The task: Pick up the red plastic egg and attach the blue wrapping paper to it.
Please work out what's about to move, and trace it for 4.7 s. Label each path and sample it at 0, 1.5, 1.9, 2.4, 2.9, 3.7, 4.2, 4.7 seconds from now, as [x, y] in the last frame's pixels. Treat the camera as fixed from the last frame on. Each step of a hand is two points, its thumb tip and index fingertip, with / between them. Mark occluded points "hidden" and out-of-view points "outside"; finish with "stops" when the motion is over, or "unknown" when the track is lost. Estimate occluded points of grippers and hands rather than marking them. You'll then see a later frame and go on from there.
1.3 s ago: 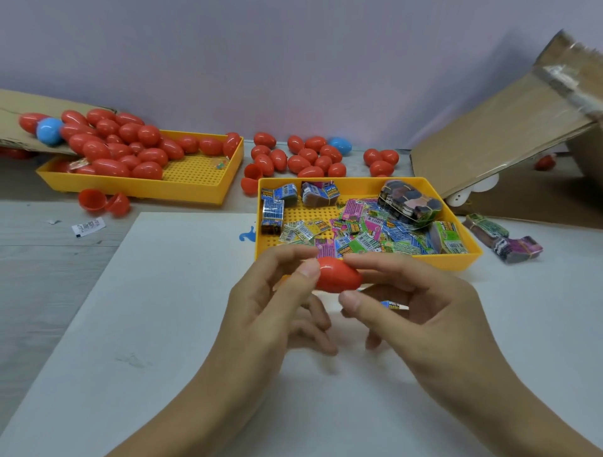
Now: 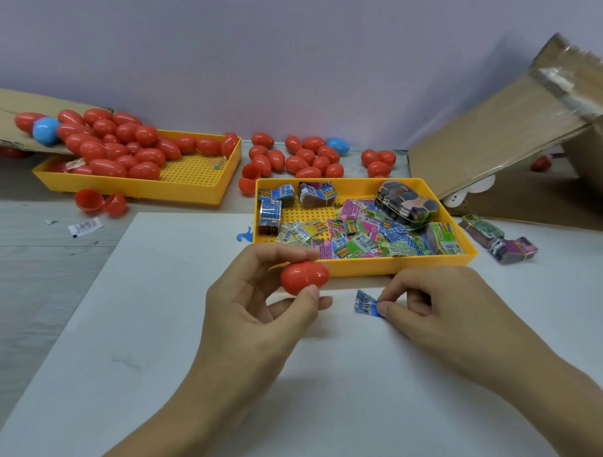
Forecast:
red plastic egg: [304, 277] [336, 350] [316, 327] [315, 336] [314, 336] [317, 281] [324, 291] [314, 287]
blue wrapping paper: [368, 304] [341, 302] [349, 299] [347, 307] [345, 316] [354, 295] [357, 299] [352, 318]
left hand: [317, 292]/[313, 263] [341, 283]/[347, 335] [336, 304]/[347, 321] [339, 306]/[345, 327] [333, 292]/[338, 329] [334, 306]/[333, 251] [344, 312]/[343, 258] [338, 309]/[343, 253]
right hand: [375, 301]/[384, 314] [348, 346]/[343, 324] [366, 325]/[337, 302] [352, 324]/[332, 336] [350, 309]/[338, 298] [374, 291]/[358, 272] [361, 289]/[357, 283] [356, 328]/[373, 327]

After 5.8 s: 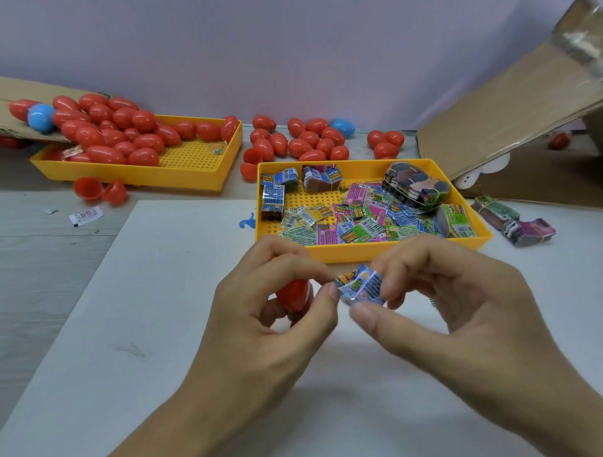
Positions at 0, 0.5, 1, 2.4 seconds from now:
red plastic egg: [293, 293] [278, 279] [310, 263] [319, 278]
blue wrapping paper: [360, 285] [347, 292] [353, 271] [350, 273]
left hand: [341, 289]/[342, 288] [326, 280]/[331, 277] [339, 275]/[321, 214] [349, 288]/[343, 240]
right hand: [357, 315]/[383, 301] [380, 295]/[350, 303] [374, 284]/[359, 279] [365, 283]/[352, 282]

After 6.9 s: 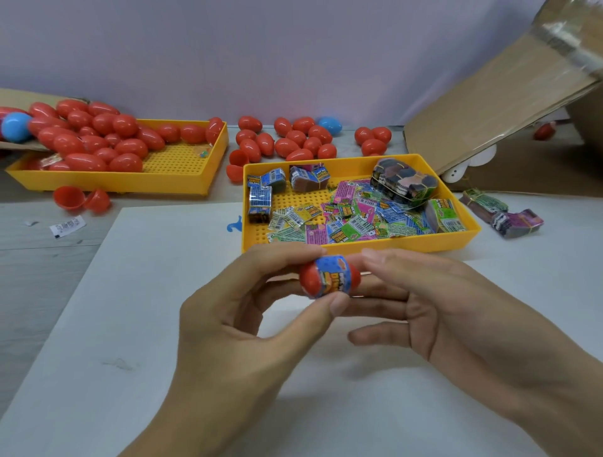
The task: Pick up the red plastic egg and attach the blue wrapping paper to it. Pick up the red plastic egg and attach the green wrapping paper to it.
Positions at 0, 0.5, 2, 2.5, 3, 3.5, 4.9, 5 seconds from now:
red plastic egg: [330, 277] [337, 291] [580, 5] hidden hidden hidden hidden hidden
blue wrapping paper: [333, 276] [346, 291] [576, 4] hidden hidden hidden hidden hidden
red plastic egg: [86, 163] [86, 163] [86, 163] [86, 163] [156, 148] [225, 132] [330, 273] [337, 275]
left hand: [350, 302]/[336, 246] [356, 319]/[341, 258] [325, 280]/[286, 214] [332, 285]/[303, 232] [163, 148]/[169, 132] [229, 123]/[227, 119] [339, 294]/[333, 245] [342, 301]/[342, 247]
right hand: [349, 262]/[327, 275] [357, 271]/[333, 293] outside [421, 205]/[409, 190] [346, 262]/[338, 250] [346, 260]/[340, 248] [376, 240]/[341, 258] [355, 243]/[343, 285]

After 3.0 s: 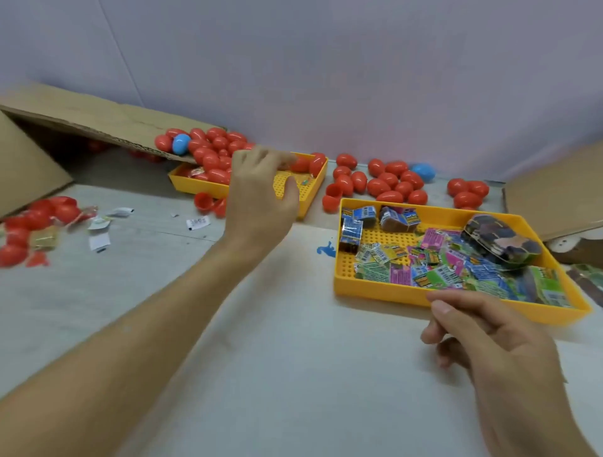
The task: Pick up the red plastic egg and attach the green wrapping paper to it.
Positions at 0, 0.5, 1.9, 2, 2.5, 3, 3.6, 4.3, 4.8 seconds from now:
red plastic egg: [277, 174] [334, 170] [423, 314] [428, 317] [418, 309] [423, 303] [435, 321] [415, 304] [401, 299]
green wrapping paper: [443, 278] [443, 278] [443, 278] [443, 278] [443, 278] [443, 278] [443, 278] [443, 278] [440, 298]
left hand: [286, 176]/[292, 165] [340, 163]/[338, 159] [426, 335]/[428, 289] [427, 343]/[436, 293] [410, 300]/[411, 302] [415, 307]/[414, 285] [422, 348]/[417, 344] [413, 320]/[411, 285] [403, 312]/[405, 276]
right hand: [431, 307]/[426, 294] [431, 306]/[429, 293] [475, 294]/[429, 302] [452, 292]/[427, 328] [429, 332]/[425, 292] [427, 330]/[427, 289] [441, 311]/[423, 309] [433, 314]/[452, 249] [432, 305]/[433, 287]

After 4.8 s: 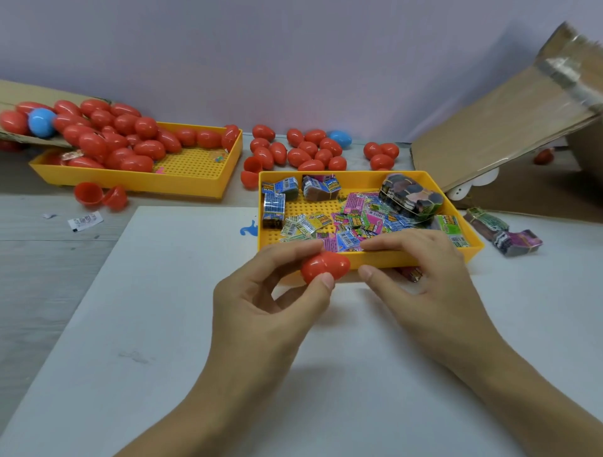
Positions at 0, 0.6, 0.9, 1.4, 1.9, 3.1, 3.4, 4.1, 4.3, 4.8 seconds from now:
red plastic egg: [325, 268] [314, 289] [316, 289] [310, 292] [326, 303] [329, 320] [327, 316] [309, 311] [310, 309] [330, 284]
green wrapping paper: [367, 260] [365, 287] [362, 284] [363, 284] [352, 281] [359, 302] [365, 303] [366, 299] [369, 296] [363, 299]
left hand: [329, 281]/[326, 244] [358, 286]/[361, 279] [371, 303]/[356, 283] [360, 294]/[354, 289] [350, 290]/[357, 302] [343, 298]/[359, 310] [332, 282]/[353, 306] [363, 302]/[355, 304] [356, 303]/[354, 299] [348, 308]/[338, 263]
right hand: [358, 267]/[356, 249] [361, 280]/[375, 245] [368, 279]/[378, 243] [374, 286]/[376, 241] [376, 288]/[346, 271] [360, 298]/[353, 284] [366, 301]/[359, 274] [372, 301]/[370, 268] [362, 297]/[358, 286] [362, 294]/[352, 284]

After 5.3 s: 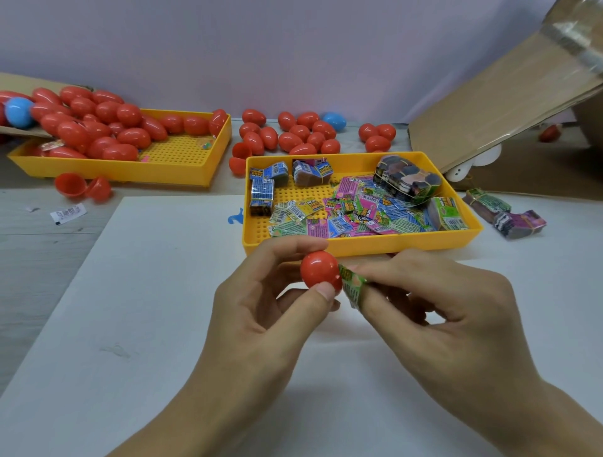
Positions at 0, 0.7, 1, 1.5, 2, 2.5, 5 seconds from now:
red plastic egg: [321, 271] [322, 276] [323, 277] [322, 278] [321, 275] [323, 262] [334, 293]
green wrapping paper: [352, 285] [356, 291] [356, 291] [354, 291] [352, 289] [354, 277] [357, 303]
left hand: [333, 289]/[337, 248] [333, 281]/[341, 249] [331, 284]/[340, 250] [332, 286]/[342, 255] [339, 293]/[335, 262] [335, 288]/[331, 228] [334, 276]/[353, 250]
right hand: [355, 287]/[342, 284] [361, 287]/[353, 296] [362, 282]/[349, 291] [358, 282]/[347, 292] [358, 284]/[335, 286] [365, 276]/[341, 272] [367, 286]/[349, 276]

